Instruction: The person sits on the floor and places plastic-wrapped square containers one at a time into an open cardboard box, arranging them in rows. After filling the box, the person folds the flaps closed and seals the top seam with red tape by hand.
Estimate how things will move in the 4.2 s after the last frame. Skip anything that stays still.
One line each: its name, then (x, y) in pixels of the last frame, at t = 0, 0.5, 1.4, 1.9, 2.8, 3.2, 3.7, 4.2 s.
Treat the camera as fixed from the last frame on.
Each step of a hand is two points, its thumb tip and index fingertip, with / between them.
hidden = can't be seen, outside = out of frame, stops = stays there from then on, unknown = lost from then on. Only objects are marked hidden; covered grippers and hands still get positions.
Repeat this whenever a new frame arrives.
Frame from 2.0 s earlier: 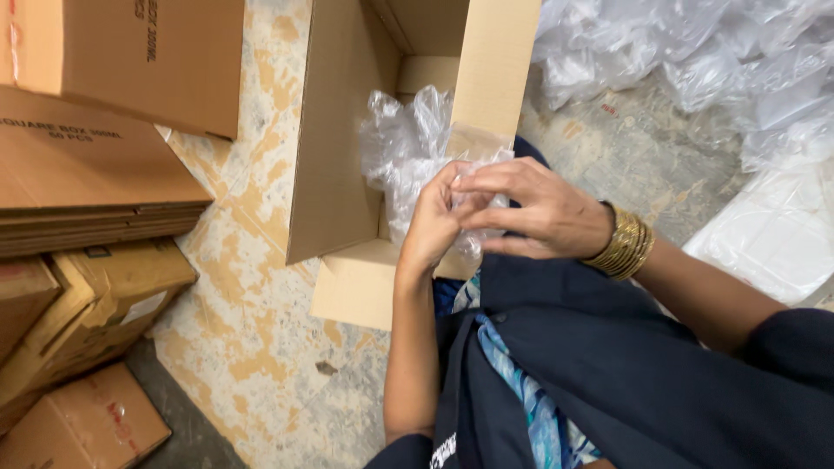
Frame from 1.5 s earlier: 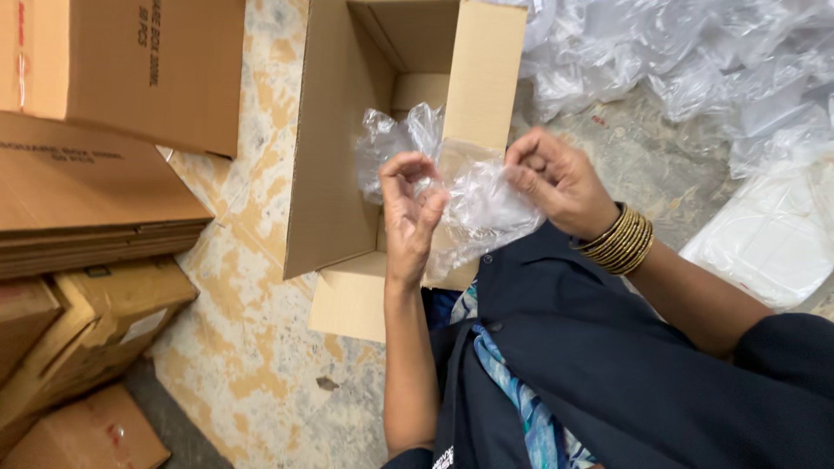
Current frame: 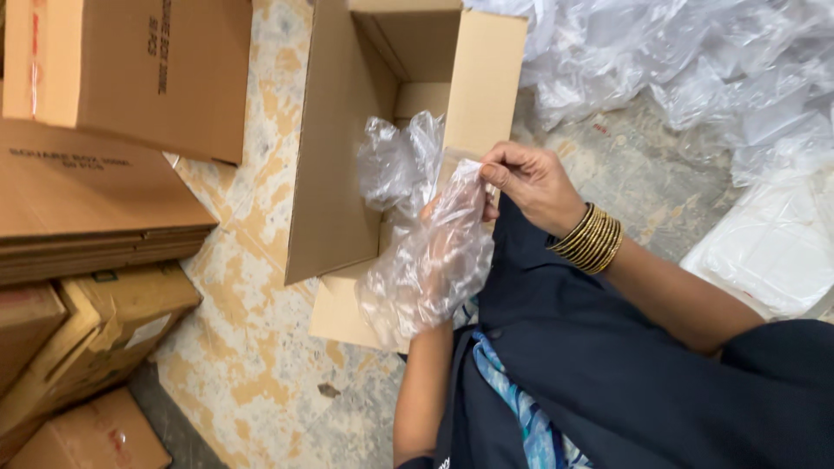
plastic-wrapped square container: (433, 258) (446, 290) (483, 286) (455, 222) (501, 236) (491, 242) (481, 238) (509, 221)
left hand: (469, 196)/(483, 191) (442, 233)/(451, 198) (462, 203)/(451, 215) (439, 224)/(446, 190) (443, 192)/(441, 197) (462, 192)/(454, 208) (431, 213)/(442, 222) (480, 211)/(481, 207)
right hand: (485, 174)/(481, 181) (482, 191)/(476, 184) (484, 193)/(485, 153) (475, 217)/(482, 205) (480, 177)/(478, 172) (479, 192)/(480, 191) (489, 179)/(483, 180) (537, 185)/(528, 156)

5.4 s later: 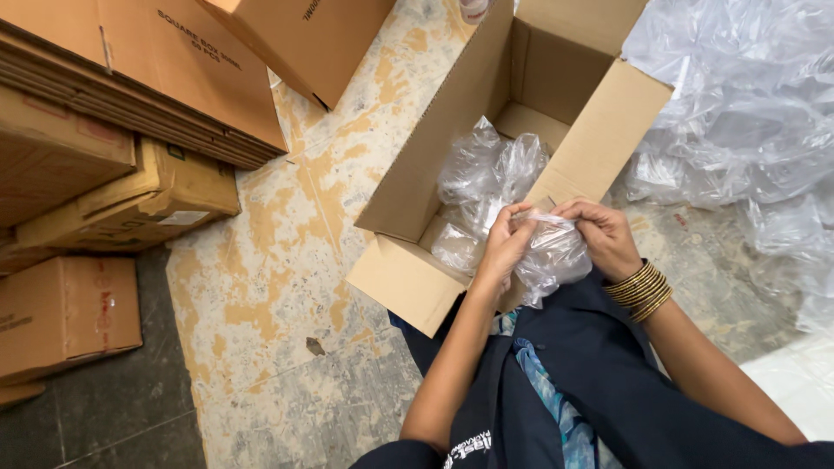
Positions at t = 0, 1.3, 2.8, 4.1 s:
open cardboard box: (502, 163) (504, 189) (515, 197) (518, 206)
plastic-wrapped square container: (553, 254) (438, 235) (430, 210) (408, 206)
plastic-wrapped square container: (472, 165) (472, 165) (472, 165) (464, 181)
left hand: (532, 220)/(529, 205) (418, 242)/(390, 237) (420, 258)/(398, 241) (424, 252)/(402, 253)
right hand: (577, 223)/(556, 220) (454, 261)/(467, 235) (456, 231)/(459, 193) (485, 173)/(460, 155)

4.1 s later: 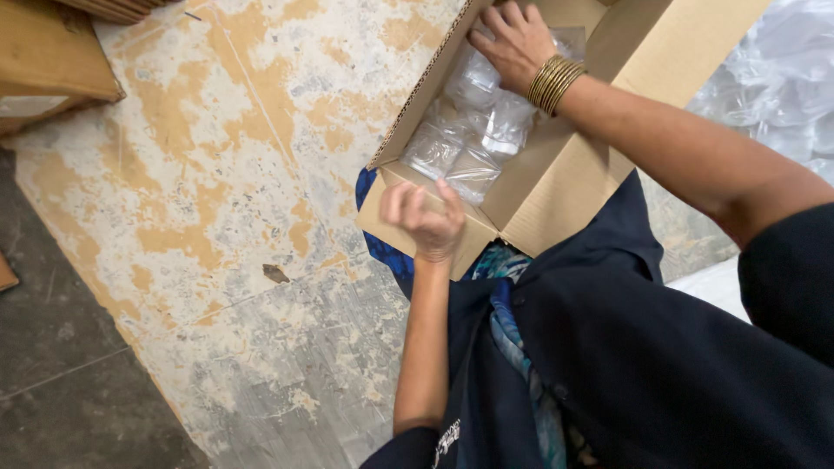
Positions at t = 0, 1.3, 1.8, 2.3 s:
plastic-wrapped square container: (477, 72) (366, 261) (399, 293) (443, 243)
left hand: (436, 176)/(417, 182) (327, 266)/(330, 229) (360, 263)/(380, 228) (392, 230)/(402, 188)
right hand: (496, 60)/(469, 29) (464, 113)/(450, 54) (452, 111)/(443, 77) (445, 94)/(444, 62)

